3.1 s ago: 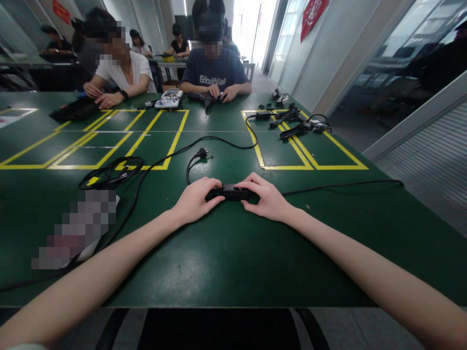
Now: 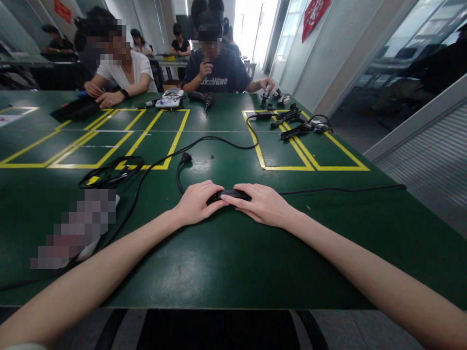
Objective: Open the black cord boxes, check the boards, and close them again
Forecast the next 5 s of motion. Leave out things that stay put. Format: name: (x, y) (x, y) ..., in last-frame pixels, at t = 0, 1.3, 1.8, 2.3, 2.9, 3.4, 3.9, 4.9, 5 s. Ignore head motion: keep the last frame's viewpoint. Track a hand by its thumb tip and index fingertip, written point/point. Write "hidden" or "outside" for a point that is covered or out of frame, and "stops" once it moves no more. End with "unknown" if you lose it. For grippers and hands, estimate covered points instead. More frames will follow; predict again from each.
black inline cord box: (233, 196) (350, 137) (337, 152) (327, 163) (328, 164) (334, 161) (308, 173) (237, 206) (237, 206)
left hand: (229, 202)/(225, 195) (226, 203)/(232, 194) (226, 203)/(232, 196) (225, 203)/(231, 198) (226, 205)/(230, 201) (227, 205)/(230, 203) (227, 206)/(230, 203) (231, 219)/(233, 196) (231, 217)/(233, 196)
right hand: (237, 205)/(221, 198) (343, 145)/(357, 130) unknown

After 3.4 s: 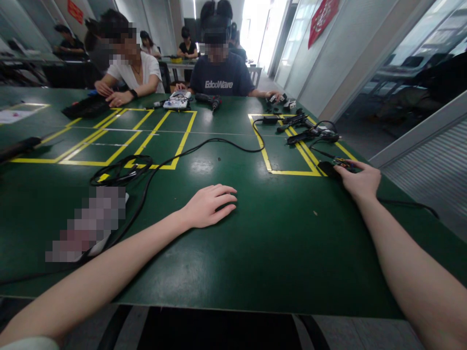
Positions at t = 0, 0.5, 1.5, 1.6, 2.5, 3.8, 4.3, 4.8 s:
black inline cord box: (341, 167) (315, 178) (245, 208) (245, 208) (242, 206) (236, 196) stops
black cord box lid: hidden hidden (232, 194) (232, 193) (236, 188) (235, 182) stops
left hand: (234, 207)/(237, 204) (235, 207)/(237, 205) (238, 221)/(241, 198) (238, 219)/(240, 198) (226, 205)/(236, 200) (222, 194)/(227, 193) (222, 194)/(226, 192) (220, 193)/(225, 187)

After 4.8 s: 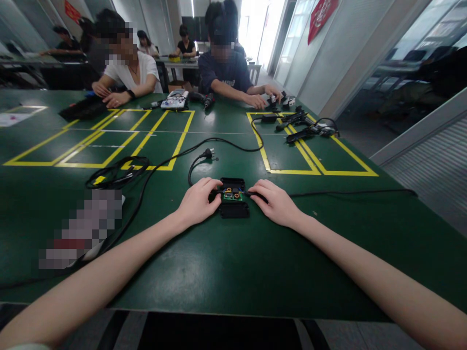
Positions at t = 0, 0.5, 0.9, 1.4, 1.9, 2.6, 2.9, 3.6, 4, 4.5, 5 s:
black inline cord box: (233, 195) (233, 196) (236, 207) (234, 207) (233, 202) stops
left hand: (217, 194)/(223, 188) (217, 195)/(220, 193) (218, 207)/(221, 206) (218, 209)/(223, 208) (219, 200)/(219, 200) (218, 198)/(218, 202) (218, 199)/(218, 203) (226, 201)/(224, 189) (229, 208)/(224, 193) stops
right hand: (251, 196)/(247, 197) (253, 197)/(247, 197) (255, 204)/(250, 205) (253, 205)/(248, 206) (249, 206)/(246, 200) (251, 198)/(245, 199) (250, 199)/(245, 201) (249, 198)/(243, 188) (247, 200)/(237, 195) stops

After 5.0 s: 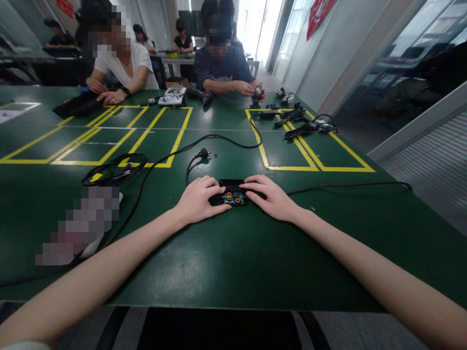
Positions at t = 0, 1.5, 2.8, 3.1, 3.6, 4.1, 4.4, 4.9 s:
black cord box lid: (231, 185) (234, 187) (234, 200) stops
left hand: (229, 205)/(225, 192) (228, 208)/(224, 180) (233, 213)/(228, 199) (231, 207)/(231, 199) stops
right hand: (247, 193)/(237, 189) (247, 192)/(243, 185) (243, 210)/(233, 199) (239, 209)/(233, 199) (237, 211)/(231, 196) (236, 211)/(234, 199) stops

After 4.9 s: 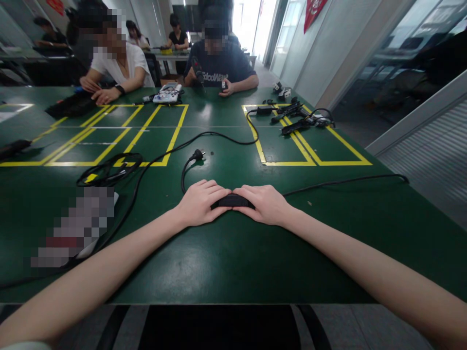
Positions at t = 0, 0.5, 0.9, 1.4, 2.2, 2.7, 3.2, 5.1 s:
black inline cord box: (233, 201) (232, 198) (233, 198) (229, 197) (231, 199) (326, 132) (316, 155) (325, 158)
black cord box lid: (233, 198) (232, 195) (233, 195) (229, 195) (231, 196) (326, 130) (316, 153) (328, 149)
right hand: (232, 208)/(231, 196) (244, 200)/(231, 199) (240, 205)/(228, 194) (238, 201)/(229, 194) (238, 209)/(222, 199) (324, 139)/(329, 123) (309, 159)/(310, 150) (335, 155)/(335, 155)

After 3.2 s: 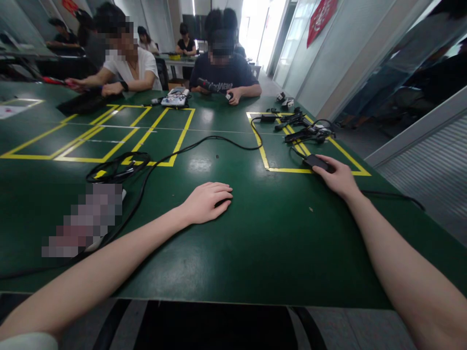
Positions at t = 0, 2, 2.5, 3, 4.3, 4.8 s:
black inline cord box: (317, 163) (327, 167) (331, 166) (335, 166) (245, 196) (241, 196)
black cord box lid: (317, 161) (330, 158) (331, 161) hidden (236, 186) (234, 186)
left hand: (230, 202)/(232, 201) (230, 202)/(233, 201) (230, 202)/(233, 201) (230, 202)/(233, 201) (235, 210)/(236, 191) (228, 196)/(229, 196)
right hand: (311, 167)/(312, 158) (336, 164)/(336, 164) (320, 165)/(337, 156) (326, 165)/(331, 162) (244, 200)/(243, 189) (242, 202)/(243, 194)

